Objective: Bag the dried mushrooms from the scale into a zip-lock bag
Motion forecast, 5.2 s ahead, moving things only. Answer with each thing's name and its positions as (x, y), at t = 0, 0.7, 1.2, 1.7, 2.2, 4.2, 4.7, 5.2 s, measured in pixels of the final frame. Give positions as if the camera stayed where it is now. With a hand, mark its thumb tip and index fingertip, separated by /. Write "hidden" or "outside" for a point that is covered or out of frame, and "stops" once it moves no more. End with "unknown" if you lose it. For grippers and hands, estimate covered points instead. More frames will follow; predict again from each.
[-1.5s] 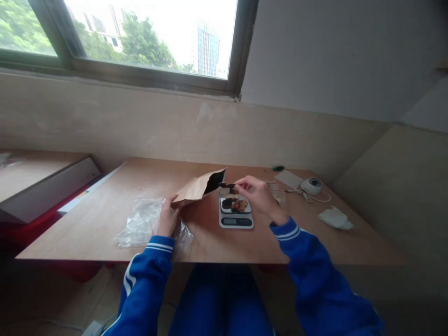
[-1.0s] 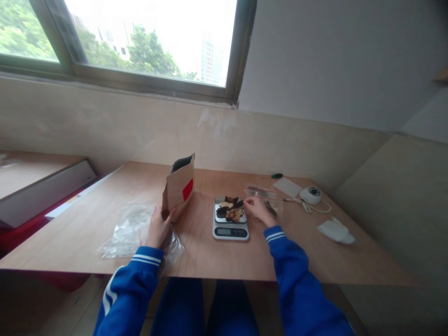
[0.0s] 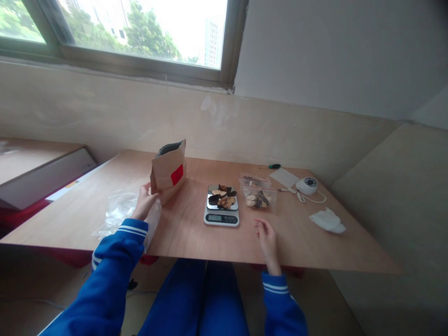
clear zip-lock bag: (151, 222) (170, 227) (163, 234) (168, 233) (182, 220) (187, 198) stops
bunch of tan dried mushrooms: (226, 202) (226, 202) (226, 202) (226, 202) (226, 202) (226, 196) (211, 178) (188, 198)
left hand: (161, 191)/(153, 184) (163, 199)/(171, 200) (149, 238)/(145, 233) (162, 239)/(162, 237) (182, 259)/(184, 234) (177, 203)/(176, 197) unknown
right hand: (259, 222)/(255, 221) (257, 223)/(253, 222) (255, 224)/(251, 222) (197, 233)/(192, 228) (202, 232)/(197, 227) (228, 197)/(226, 192) (206, 181)/(208, 173) (215, 187)/(213, 181)

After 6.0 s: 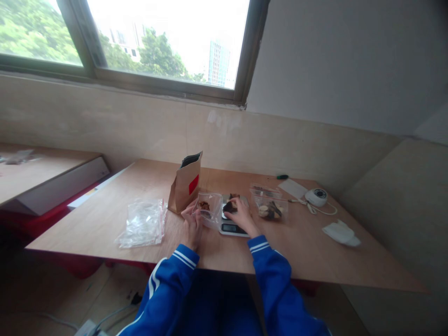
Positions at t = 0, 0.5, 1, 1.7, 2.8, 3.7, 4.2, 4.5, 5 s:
clear zip-lock bag: (209, 210) (209, 210) (208, 211) (209, 213) (208, 214) (215, 215) (220, 216) (226, 221) (221, 222)
bunch of dark and pale dried mushrooms: (230, 207) (232, 204) (206, 212) (207, 218) (207, 217) hidden hidden hidden hidden
right hand: (227, 212)/(229, 203) (233, 205)/(231, 202) (221, 194)/(220, 192) (242, 201)/(241, 197) (238, 190)/(236, 187) (224, 204)/(222, 198) (231, 206)/(231, 208) (244, 214)/(244, 216) (244, 219)/(240, 214)

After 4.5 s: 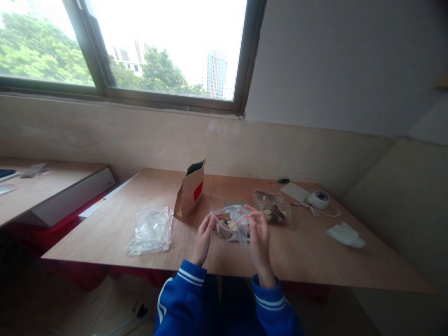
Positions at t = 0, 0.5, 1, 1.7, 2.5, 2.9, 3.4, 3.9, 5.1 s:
clear zip-lock bag: (232, 225) (227, 226) (227, 235) (241, 248) (249, 252) (249, 252) (228, 249) (231, 246) (233, 258)
left hand: (213, 216)/(220, 214) (211, 216)/(216, 217) (212, 222)/(214, 217) (219, 228)/(219, 231) (225, 236)/(225, 238) (225, 236)/(223, 240) (210, 236)/(208, 238) (213, 237)/(212, 236) (216, 242)/(216, 250)
right hand: (249, 217)/(249, 219) (249, 223)/(245, 218) (250, 225)/(246, 226) (270, 231)/(263, 229) (278, 240)/(272, 242) (278, 241)/(273, 245) (249, 235)/(244, 235) (251, 235)/(246, 234) (250, 245)/(245, 243)

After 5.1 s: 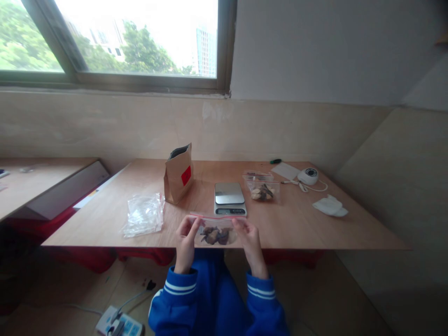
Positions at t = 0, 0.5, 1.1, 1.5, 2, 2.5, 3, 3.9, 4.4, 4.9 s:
left hand: (199, 219)/(200, 226) (201, 220)/(200, 223) (194, 220)/(196, 227) (193, 223)/(192, 227) (196, 223)/(195, 222) (198, 224)/(199, 221) (202, 224)/(202, 225) (202, 225)/(202, 227) (207, 228)/(207, 226) (208, 226)/(207, 228)
right hand: (233, 220)/(230, 219) (234, 217)/(231, 216) (228, 221)/(227, 218) (220, 221)/(218, 219) (222, 220)/(221, 221) (221, 222)/(219, 219) (214, 224)/(213, 222) (217, 222)/(218, 226) (218, 226)/(216, 226) (214, 226)/(214, 226)

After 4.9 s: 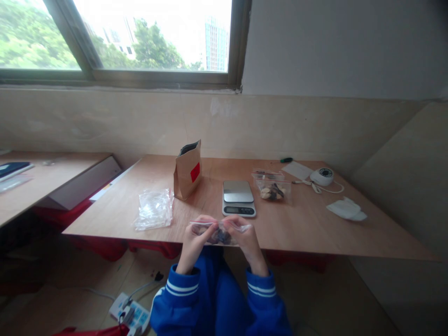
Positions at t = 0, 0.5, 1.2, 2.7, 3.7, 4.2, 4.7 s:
brown paper pouch with red label: (188, 172) (188, 172) (188, 172) (188, 172) (187, 171) (190, 173) (201, 178)
clear zip-lock bag: (221, 233) (221, 232) (223, 231) (235, 223) (285, 218) (268, 186) (263, 186)
left hand: (217, 224)/(217, 226) (220, 222)/(218, 224) (221, 221)/(223, 223) (205, 210)/(223, 214) (195, 193)/(168, 184) (189, 193)/(182, 190) (188, 195)/(184, 188)
right hand: (224, 224)/(224, 224) (226, 221)/(226, 225) (226, 219)/(224, 223) (254, 217)/(252, 215) (283, 220)/(286, 221) (271, 192)/(272, 188) (222, 182)/(215, 173)

